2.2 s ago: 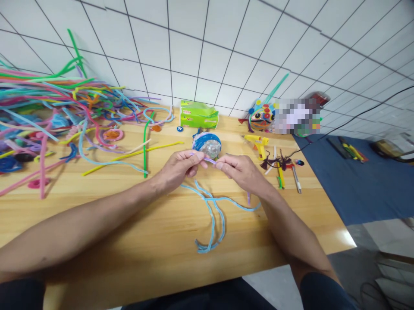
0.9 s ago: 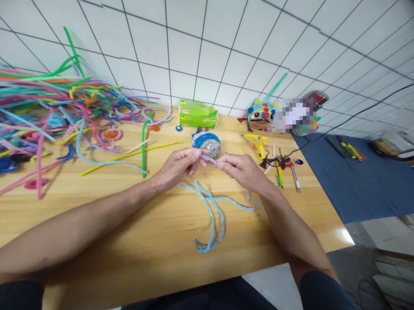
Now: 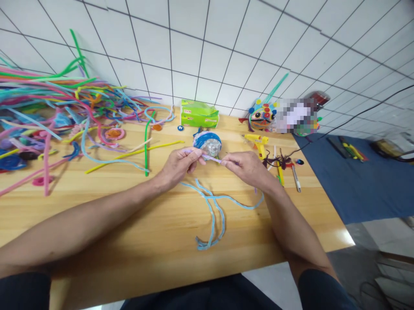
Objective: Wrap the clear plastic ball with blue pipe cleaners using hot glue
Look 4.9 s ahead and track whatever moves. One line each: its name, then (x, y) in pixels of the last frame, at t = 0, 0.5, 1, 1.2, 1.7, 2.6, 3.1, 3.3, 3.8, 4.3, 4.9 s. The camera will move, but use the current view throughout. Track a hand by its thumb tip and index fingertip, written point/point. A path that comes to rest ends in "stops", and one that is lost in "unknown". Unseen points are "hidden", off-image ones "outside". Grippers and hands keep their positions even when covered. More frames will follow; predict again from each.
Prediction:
purple pipe cleaner: (223, 162) (230, 157) (233, 155) (238, 147) (245, 119) (241, 120) (239, 114) (241, 119) (243, 125) (233, 132) (231, 137)
left hand: (206, 150)/(204, 163) (215, 172)/(209, 181) (217, 164)/(210, 174) (222, 163)/(216, 170) (239, 155)/(241, 163) (230, 163)/(230, 169) (229, 171)/(227, 176) (233, 173)/(231, 176) (227, 156)/(225, 162) (227, 156)/(227, 154) (226, 157)/(227, 154)
right hand: (223, 161)/(221, 167) (232, 155)/(228, 157) (234, 152)/(228, 157) (242, 149)/(234, 146) (236, 124)/(235, 139) (232, 126)/(234, 140) (230, 127)/(229, 137) (234, 124)/(236, 133) (232, 128)/(238, 137) (228, 128)/(236, 139) (232, 127)/(239, 138)

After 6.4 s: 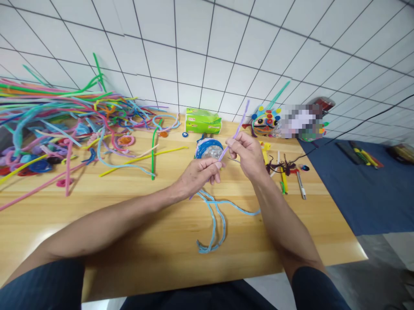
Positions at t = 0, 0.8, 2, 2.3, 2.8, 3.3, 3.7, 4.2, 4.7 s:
purple pipe cleaner: (224, 153) (218, 157) (222, 167) (222, 166) (218, 167) (208, 166) (209, 165) (216, 165) (219, 166)
left hand: (225, 164)/(221, 174) (223, 163)/(223, 168) (224, 170)/(229, 169) (226, 167)/(230, 169) (224, 170)/(227, 168) (222, 158)/(222, 164) (221, 158)/(219, 167) (224, 163)/(224, 171) (225, 168)/(226, 176)
right hand: (224, 138)/(230, 148) (221, 139)/(227, 148) (233, 130)/(237, 142) (244, 127)/(236, 133) (231, 131)/(233, 145) (221, 140)/(220, 149) (221, 138)/(220, 149) (228, 133)/(229, 148) (235, 129)/(232, 140)

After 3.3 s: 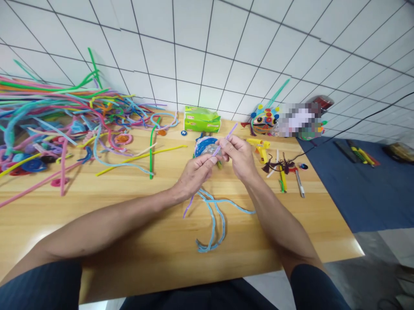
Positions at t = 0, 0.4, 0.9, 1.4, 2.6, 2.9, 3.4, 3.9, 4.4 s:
purple pipe cleaner: (208, 164) (209, 164) (216, 163) (219, 165) (226, 157) (258, 144) (263, 147) (237, 179) (237, 179)
left hand: (222, 157)/(222, 163) (221, 157)/(219, 166) (224, 161)/(224, 170) (225, 167)/(226, 174) (229, 172)/(222, 181) (210, 149)/(212, 155) (211, 162)/(204, 135) (211, 162)/(205, 137) (211, 164)/(207, 137)
right hand: (221, 137)/(220, 147) (221, 136)/(220, 148) (228, 131)/(229, 146) (235, 127)/(232, 138) (239, 125)/(237, 134) (279, 109)/(267, 119) (250, 127)/(250, 132) (246, 132)/(246, 133) (252, 174)/(251, 173)

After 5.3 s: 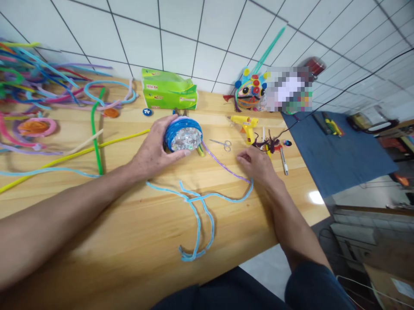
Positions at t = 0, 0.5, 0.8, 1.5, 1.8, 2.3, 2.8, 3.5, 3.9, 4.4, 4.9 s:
right hand: (240, 157)/(239, 159) (232, 167)/(233, 169) (228, 167)/(229, 171) (239, 150)/(236, 151) (227, 162)/(224, 165) (229, 162)/(229, 166) (236, 125)/(230, 125) (256, 129)/(257, 133) (249, 129)/(251, 134) (248, 127)/(250, 124) (247, 128)/(248, 127)

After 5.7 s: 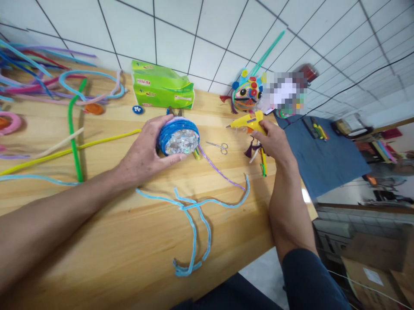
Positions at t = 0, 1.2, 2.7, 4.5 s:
yellow hot glue gun: (248, 121) (269, 124) (266, 137) (272, 132)
right hand: (251, 131)/(251, 129) (269, 132)/(276, 135) (268, 144)/(274, 148) (271, 141)/(280, 144)

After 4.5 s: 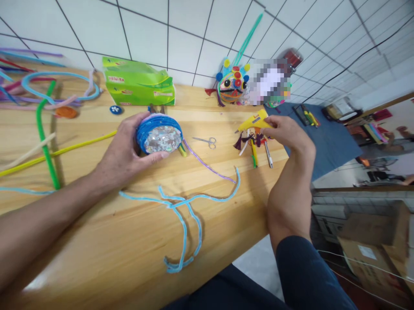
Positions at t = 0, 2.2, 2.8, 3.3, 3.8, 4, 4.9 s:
yellow hot glue gun: (255, 121) (245, 106) (239, 110) stops
right hand: (258, 131)/(267, 134) (245, 118)/(250, 117) (242, 119)/(244, 118) (244, 118)/(248, 122) (243, 118)/(245, 120) stops

